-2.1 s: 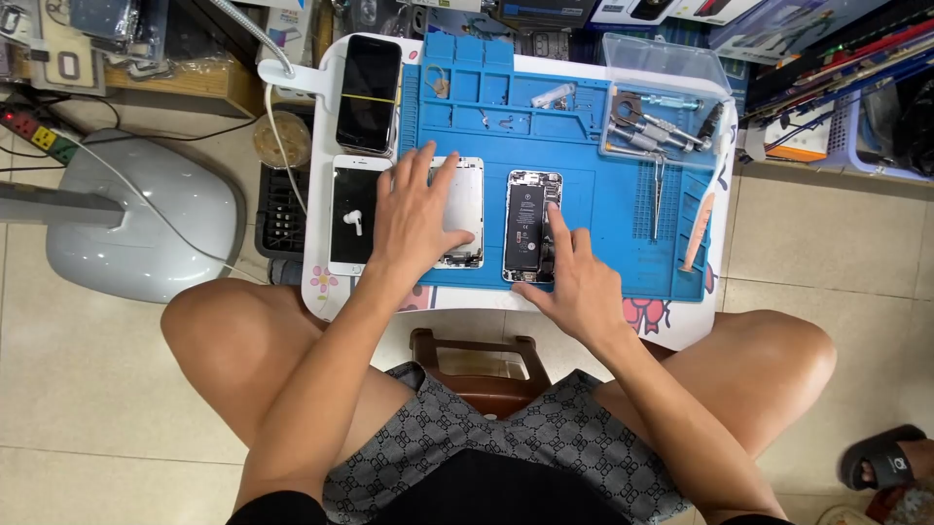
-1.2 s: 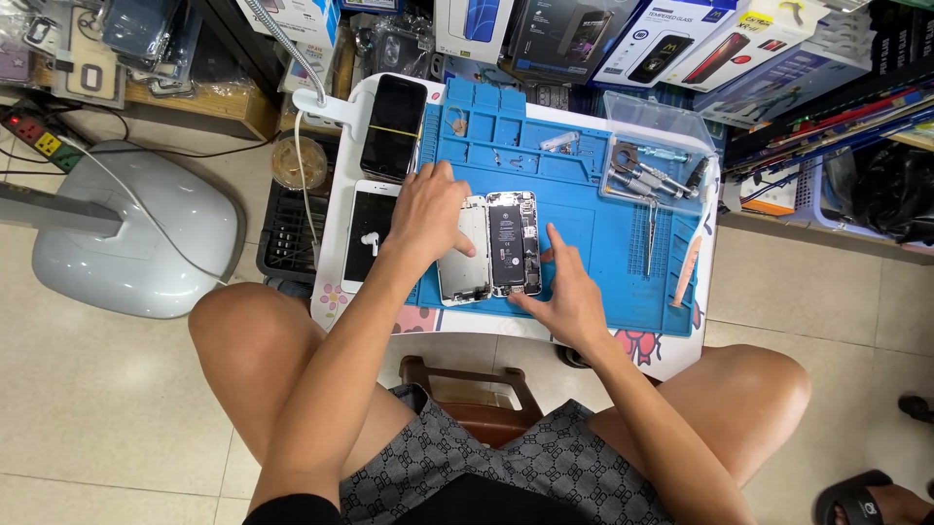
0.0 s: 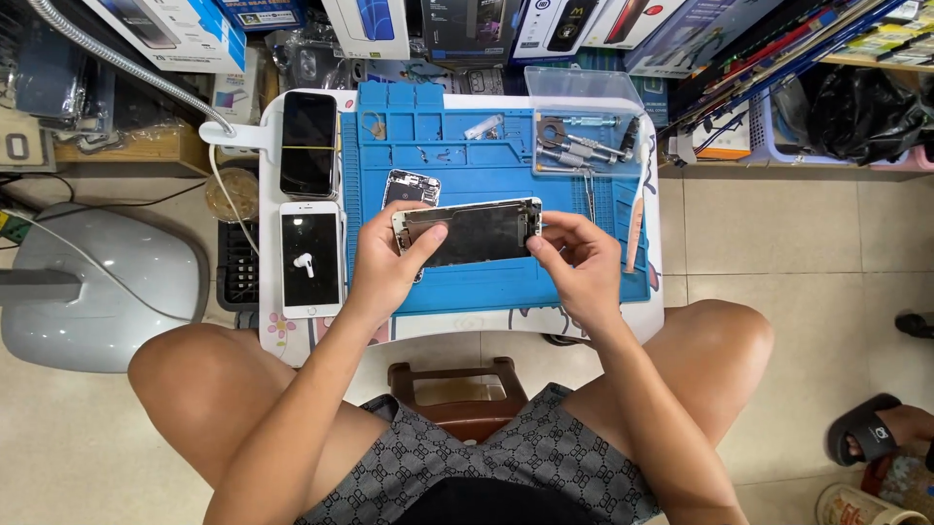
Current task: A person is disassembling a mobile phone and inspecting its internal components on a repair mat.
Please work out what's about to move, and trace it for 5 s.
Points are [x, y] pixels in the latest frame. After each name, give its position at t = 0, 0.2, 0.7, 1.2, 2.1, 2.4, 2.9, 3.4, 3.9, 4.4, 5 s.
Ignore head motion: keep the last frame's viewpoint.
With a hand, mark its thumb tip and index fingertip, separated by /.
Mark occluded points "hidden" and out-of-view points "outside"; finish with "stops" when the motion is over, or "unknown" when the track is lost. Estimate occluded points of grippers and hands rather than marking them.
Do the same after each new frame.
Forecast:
phone screen assembly with silver backplate: [467, 233] [474, 236] [491, 251] [503, 244] [501, 247] [497, 248] [512, 250] [505, 248] [504, 248] [503, 247] [500, 240]
small metal blade: hidden hidden hidden hidden hidden [579, 120] [522, 250] [511, 246] [514, 247] [506, 250] [503, 238]
left hand: [442, 232]/[434, 216] [452, 233]/[448, 221] [486, 248]/[491, 238] [499, 245]/[502, 236] [493, 252]/[500, 242] [495, 253]/[501, 241] [495, 256]/[501, 247] [495, 254]/[500, 248] [495, 253]/[501, 247] [494, 254]/[501, 246] [486, 250]/[496, 234]
right hand: [530, 240]/[536, 214] [535, 246]/[544, 223] [552, 255]/[545, 243] [611, 151]/[606, 145] [560, 121]/[565, 120] [571, 120]/[571, 118] [535, 251]/[527, 242] [527, 246]/[518, 238] [533, 246]/[520, 237] [518, 256]/[509, 246] [516, 241]/[508, 236]

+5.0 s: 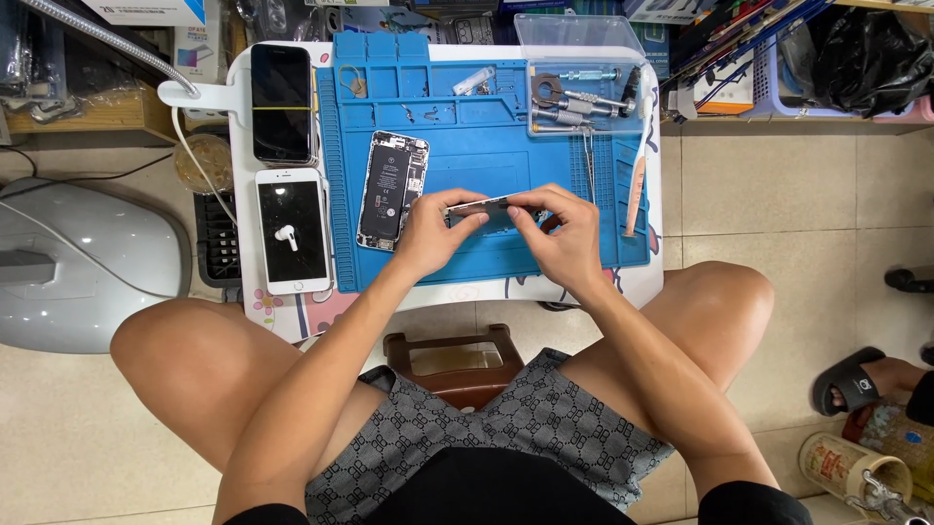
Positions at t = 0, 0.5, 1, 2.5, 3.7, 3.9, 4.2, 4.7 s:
phone screen assembly with silver backplate: [496, 206] [492, 220] [491, 226] stops
small metal blade: [499, 204] [490, 221] [492, 227] stops
left hand: [482, 217]/[492, 200] [486, 229]/[501, 213] [488, 227]/[506, 216] stops
right hand: [514, 207]/[505, 201] [499, 219]/[494, 212] [503, 229]/[497, 222] stops

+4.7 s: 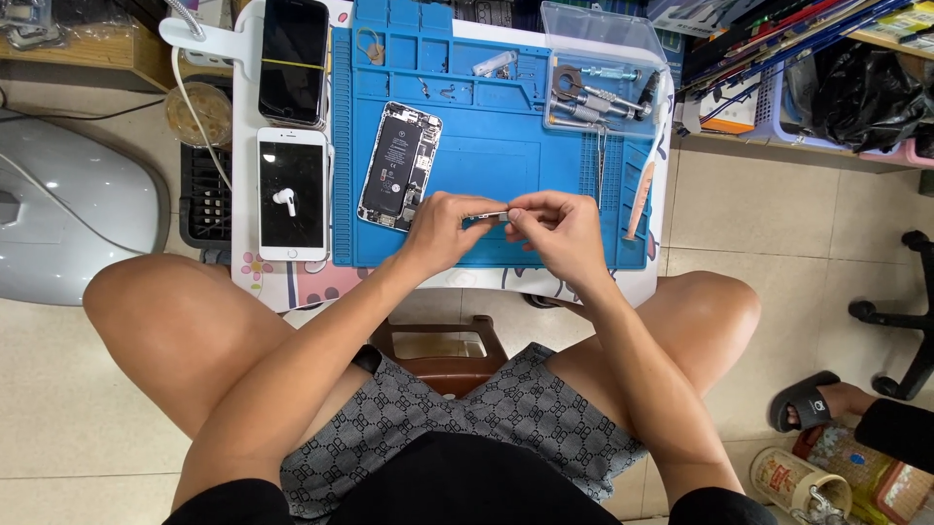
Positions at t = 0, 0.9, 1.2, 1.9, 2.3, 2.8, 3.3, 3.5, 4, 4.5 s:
phone screen assembly with silver backplate: [501, 214] [500, 207] [500, 204] [499, 205] [498, 205] [508, 191] [506, 176] [519, 191] [493, 228] [485, 206]
small metal blade: [504, 217] [503, 210] [504, 204] [503, 203] [502, 204] [592, 172] hidden hidden hidden [534, 176]
left hand: [494, 215]/[513, 210] [492, 210]/[510, 203] [494, 207]/[512, 197] [493, 210]/[510, 200] [491, 212]/[509, 202] [497, 193]/[505, 180] [463, 171]/[482, 167] [492, 210]/[495, 199] [502, 200]/[496, 214] [478, 187]/[471, 193]
right hand: [512, 217]/[508, 207] [511, 207]/[504, 200] [515, 201]/[505, 194] [514, 202]/[506, 194] [513, 203]/[504, 195] [600, 175]/[589, 163] [560, 180]/[554, 178] [557, 180]/[549, 195] [523, 197]/[516, 207] [543, 184]/[535, 164]

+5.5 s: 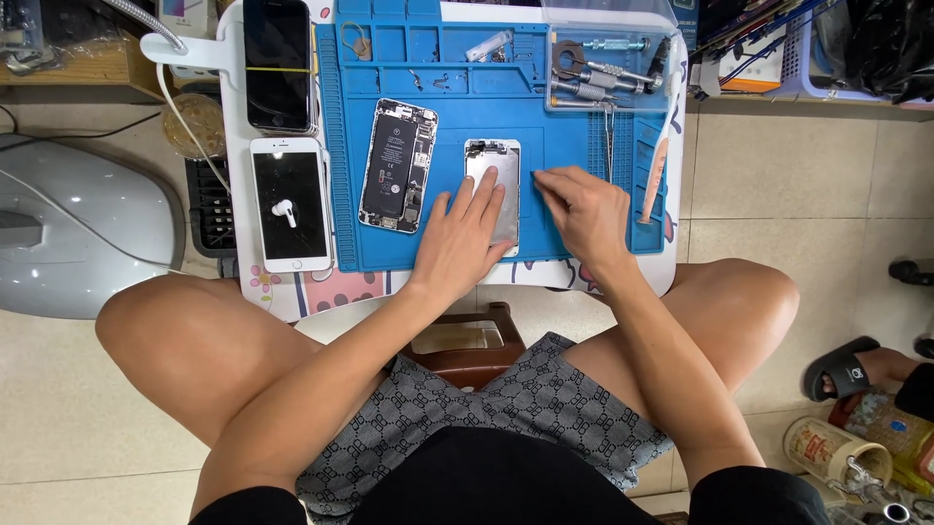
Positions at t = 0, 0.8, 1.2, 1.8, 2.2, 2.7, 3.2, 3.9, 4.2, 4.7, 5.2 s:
small metal blade: [536, 174] [531, 171] [512, 172] [503, 170] [503, 169] [503, 168] [507, 175] [508, 171] [498, 180] [492, 178] [488, 179]
left hand: [511, 242]/[500, 190] [512, 244]/[498, 192] [514, 244]/[500, 194] [513, 247]/[499, 197] [512, 246]/[499, 195] [513, 246]/[499, 197] [511, 246]/[498, 198] [512, 246]/[499, 198] [510, 248]/[495, 204] [501, 256]/[489, 215] [501, 255]/[488, 215]
right hand: [541, 180]/[533, 178] [536, 177]/[536, 180] [518, 180]/[514, 179] [510, 187]/[506, 179] [510, 185]/[506, 177] [508, 186]/[506, 178] [509, 191]/[509, 184] [510, 187]/[509, 180] [505, 195]/[499, 186] [501, 193]/[495, 186] [493, 189]/[489, 184]

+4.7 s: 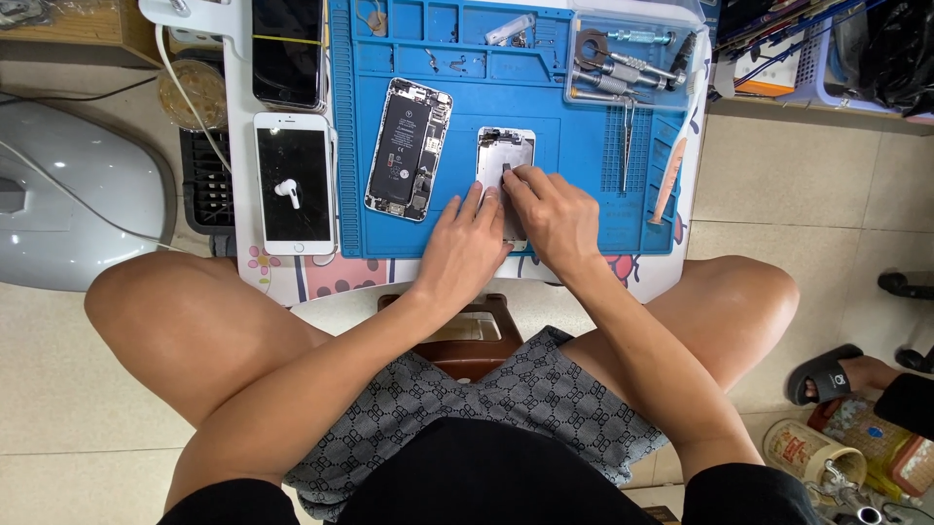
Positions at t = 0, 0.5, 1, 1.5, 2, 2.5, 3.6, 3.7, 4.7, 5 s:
small metal blade: [506, 169] [502, 170] [500, 158] [498, 156] [496, 162] [554, 141] [509, 201] [513, 196] [559, 180] [566, 194]
left hand: [510, 250]/[500, 207] [509, 249]/[498, 207] [509, 248]/[499, 208] [508, 251]/[499, 210] [508, 250]/[499, 211] [516, 219]/[505, 162] [500, 201]/[498, 200] [499, 196]/[498, 197] [527, 230]/[518, 173] [489, 232]/[506, 203]
right hand: [515, 185]/[508, 178] [507, 180]/[504, 175] [507, 170]/[505, 166] [504, 172]/[502, 165] [499, 179]/[498, 170] [567, 142]/[558, 137] [525, 202]/[518, 203] [528, 198]/[521, 200] [576, 187]/[569, 182] [584, 198]/[578, 196]

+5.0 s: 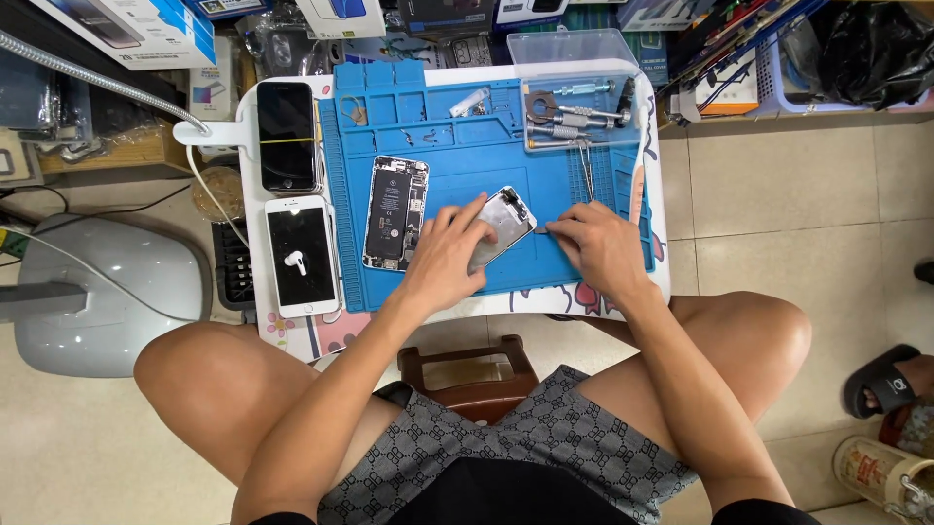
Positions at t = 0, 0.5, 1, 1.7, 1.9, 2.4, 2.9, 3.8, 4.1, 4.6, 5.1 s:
phone screen assembly with silver backplate: [489, 232] [487, 228] [481, 227] [468, 220] [461, 222] [464, 218] [465, 218] [466, 219] [468, 217] [474, 208] [475, 206]
opened phone body with black battery: [395, 214] [395, 214] [396, 215] [385, 228] stops
left hand: [478, 274]/[489, 246] [463, 266]/[476, 242] [454, 254]/[436, 172] [421, 253]/[411, 187] [426, 251]/[420, 193] [464, 250]/[463, 201] [499, 245]/[518, 206] [458, 247]/[460, 208] [455, 246]/[460, 215] [468, 240]/[474, 210] [482, 248]/[484, 222]
right hand: [558, 232]/[552, 231] [565, 236]/[559, 232] [549, 247]/[552, 237] [487, 243]/[483, 217] [479, 243]/[475, 216] [548, 232]/[556, 219] [551, 238]/[552, 235] [552, 237]/[554, 236] [549, 232]/[550, 231] stops

